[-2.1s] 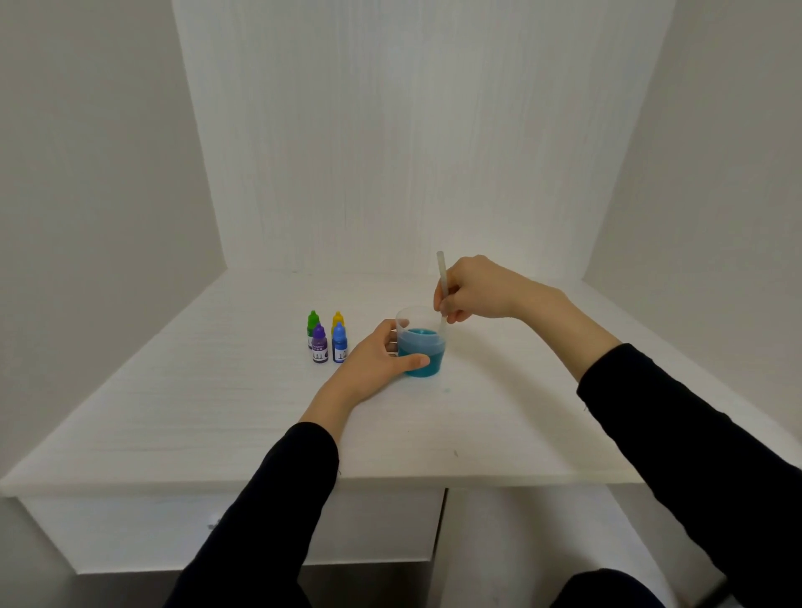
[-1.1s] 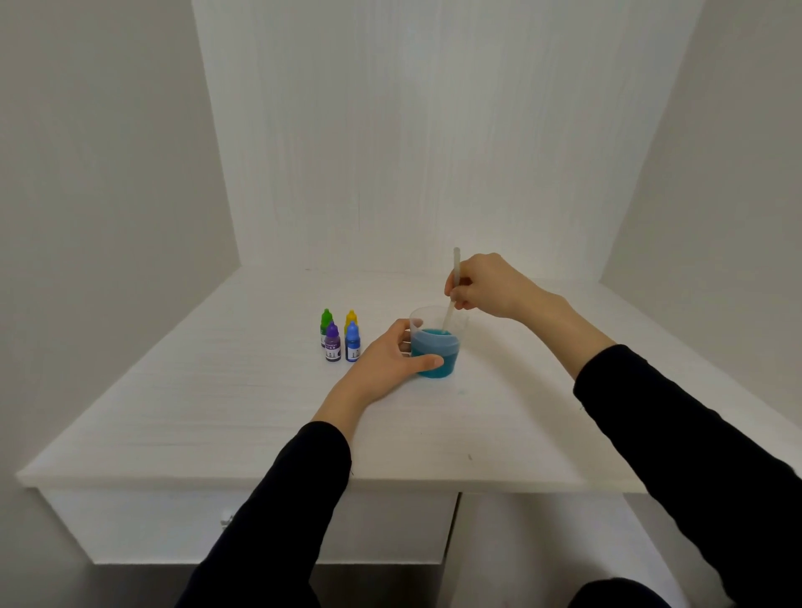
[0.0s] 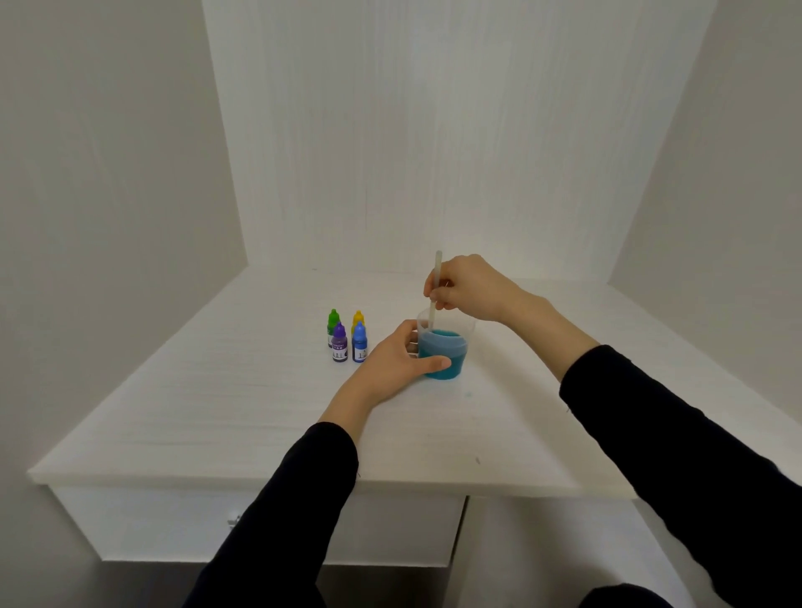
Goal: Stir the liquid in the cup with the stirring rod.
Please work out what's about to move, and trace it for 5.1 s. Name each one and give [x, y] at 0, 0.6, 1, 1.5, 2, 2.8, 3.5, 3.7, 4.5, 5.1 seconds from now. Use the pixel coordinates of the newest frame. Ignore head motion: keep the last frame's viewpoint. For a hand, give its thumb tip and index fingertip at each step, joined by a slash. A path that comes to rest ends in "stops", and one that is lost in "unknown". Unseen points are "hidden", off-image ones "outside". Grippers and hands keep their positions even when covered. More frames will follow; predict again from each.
translucent stirring rod: [434, 295] [468, 297] [429, 296] [455, 296] [459, 299] [455, 292] [436, 295] [427, 293] [462, 295] [434, 294]
right hand: [438, 289]/[429, 295] [467, 305]/[462, 311] [430, 301]/[422, 305] [462, 289]/[452, 295] [460, 307]/[455, 314] [458, 289]/[450, 295] [435, 304]/[429, 309] [428, 297]/[420, 301] [463, 305]/[457, 313] [437, 289]/[429, 293]

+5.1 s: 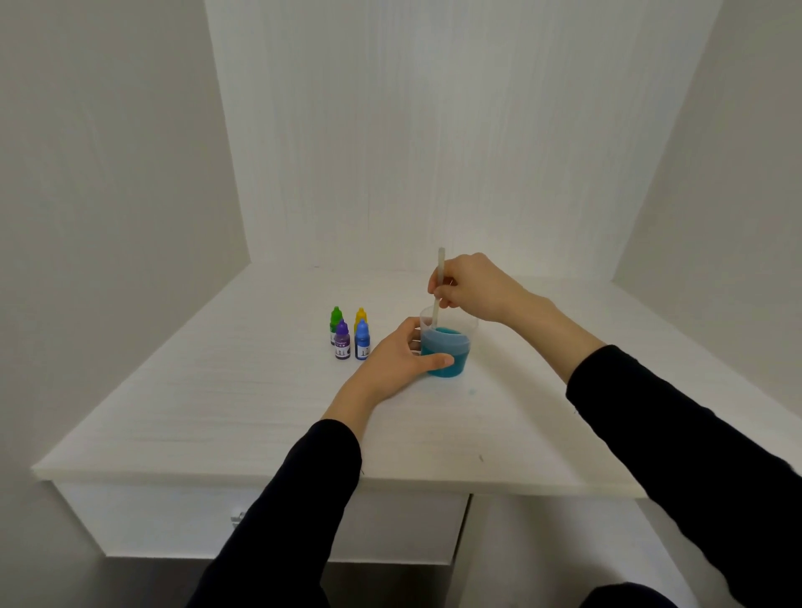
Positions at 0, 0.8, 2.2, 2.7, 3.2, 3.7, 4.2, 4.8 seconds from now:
translucent stirring rod: [437, 292] [455, 295] [436, 291] [461, 289] [454, 291] [439, 292] [472, 292] [436, 287]
right hand: [441, 287]/[432, 291] [453, 303]/[449, 311] [435, 299]/[428, 305] [464, 286]/[456, 292] [452, 302]/[447, 310] [442, 284]/[433, 290] [476, 296]/[468, 304] [435, 290]/[429, 293]

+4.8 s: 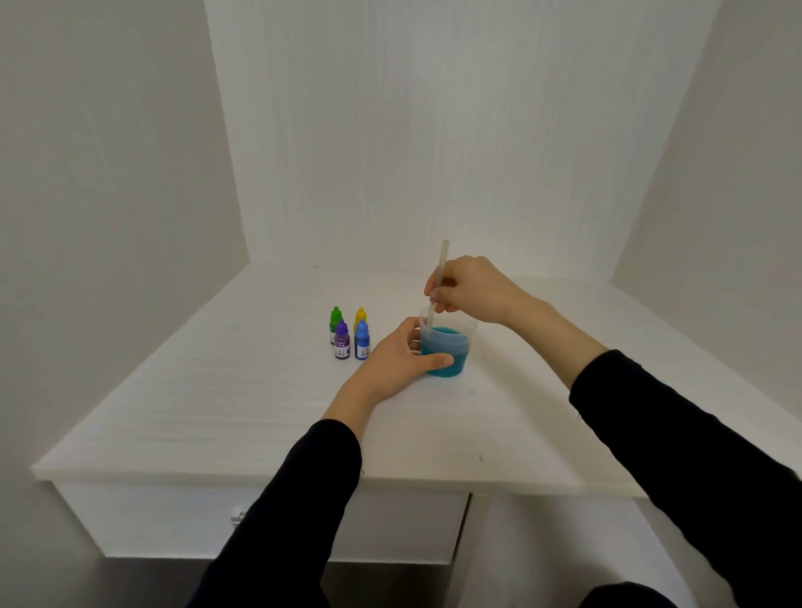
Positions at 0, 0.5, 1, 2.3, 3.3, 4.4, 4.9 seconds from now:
translucent stirring rod: [436, 287] [474, 289] [445, 288] [442, 286] [453, 291] [459, 292] [426, 288]
right hand: [435, 291]/[429, 294] [476, 292]/[467, 299] [440, 301]/[434, 301] [442, 306]/[432, 302] [457, 312]/[448, 309] [464, 313]/[454, 310] [429, 297]/[418, 297]

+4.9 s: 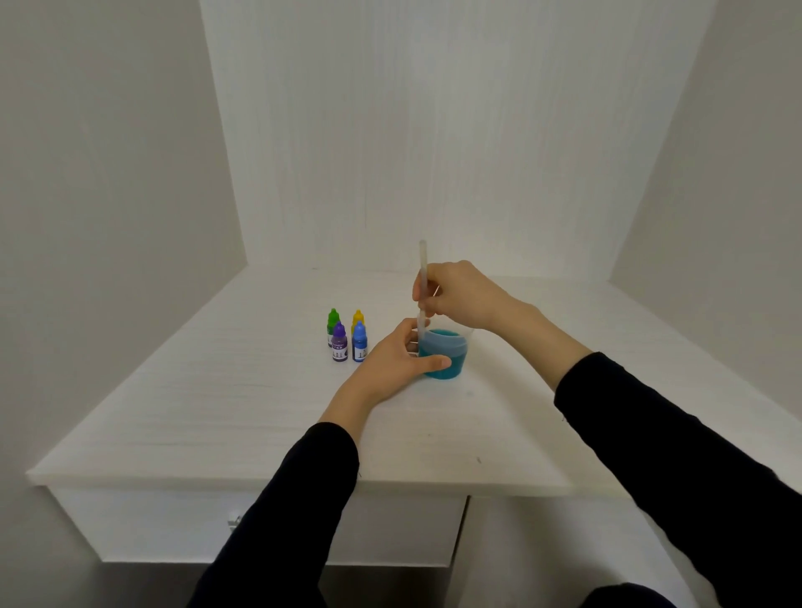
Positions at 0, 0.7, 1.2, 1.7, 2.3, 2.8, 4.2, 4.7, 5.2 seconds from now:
translucent stirring rod: [424, 290] [457, 293] [421, 291] [466, 291] [424, 293] [453, 290] [464, 292] [430, 296] [444, 291]
right hand: [427, 299]/[416, 299] [465, 316]/[454, 313] [425, 301]/[414, 303] [473, 301]/[461, 302] [427, 306]/[416, 307] [462, 291]/[449, 295] [470, 300]/[458, 303] [429, 317]/[423, 315] [448, 292]/[439, 294]

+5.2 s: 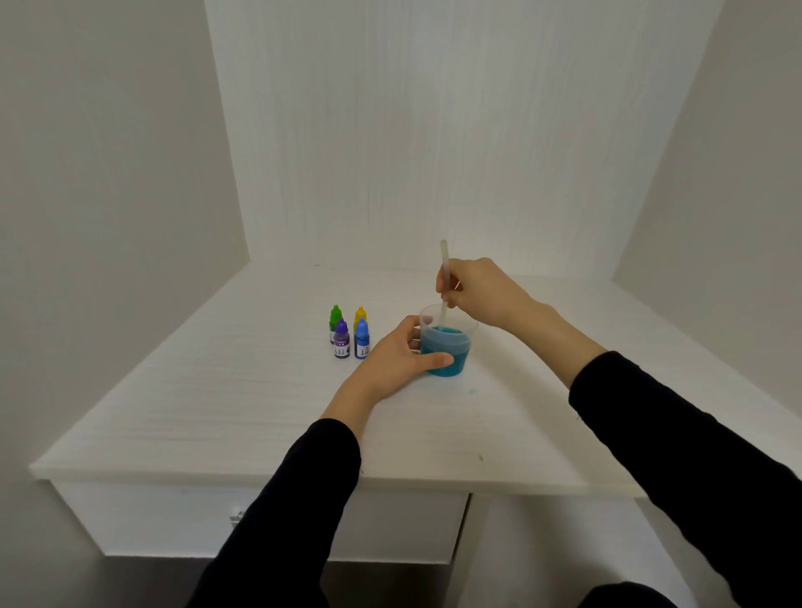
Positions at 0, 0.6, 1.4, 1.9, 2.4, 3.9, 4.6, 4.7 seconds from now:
translucent stirring rod: [446, 288] [453, 292] [462, 287] [442, 291] [439, 287] [468, 288] [427, 289] [432, 288]
right hand: [450, 289]/[441, 291] [461, 315]/[450, 312] [470, 292]/[458, 296] [448, 316]/[438, 311] [446, 289]/[435, 291] [476, 299]/[464, 301] [432, 297]/[421, 299] [439, 290]/[427, 294]

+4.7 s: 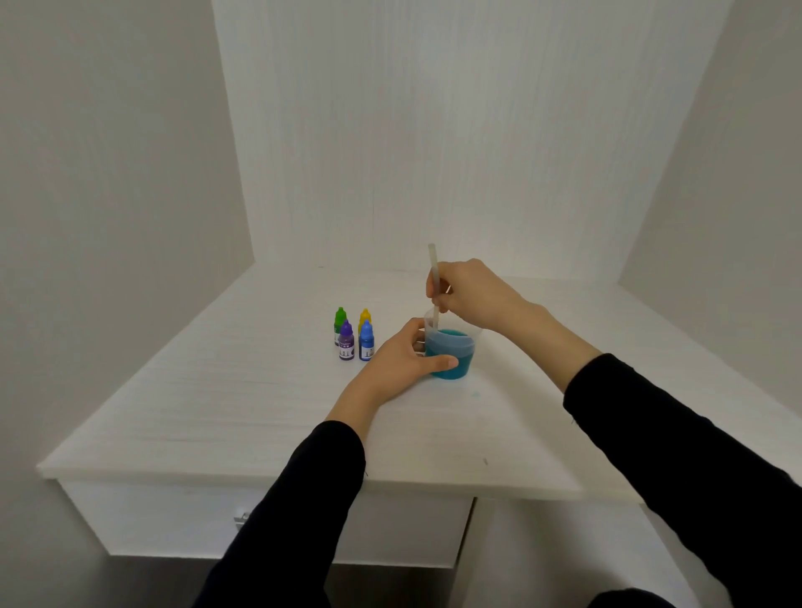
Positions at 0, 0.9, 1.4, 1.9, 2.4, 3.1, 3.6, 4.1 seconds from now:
translucent stirring rod: [437, 291] [436, 293] [457, 287] [456, 293] [437, 289] [451, 297] [438, 291] [466, 294]
right hand: [444, 293]/[432, 297] [440, 313]/[429, 311] [464, 293]/[452, 295] [465, 317]/[455, 315] [443, 292]/[432, 293] [460, 318]/[449, 316] [443, 292]/[433, 295] [477, 308]/[464, 309]

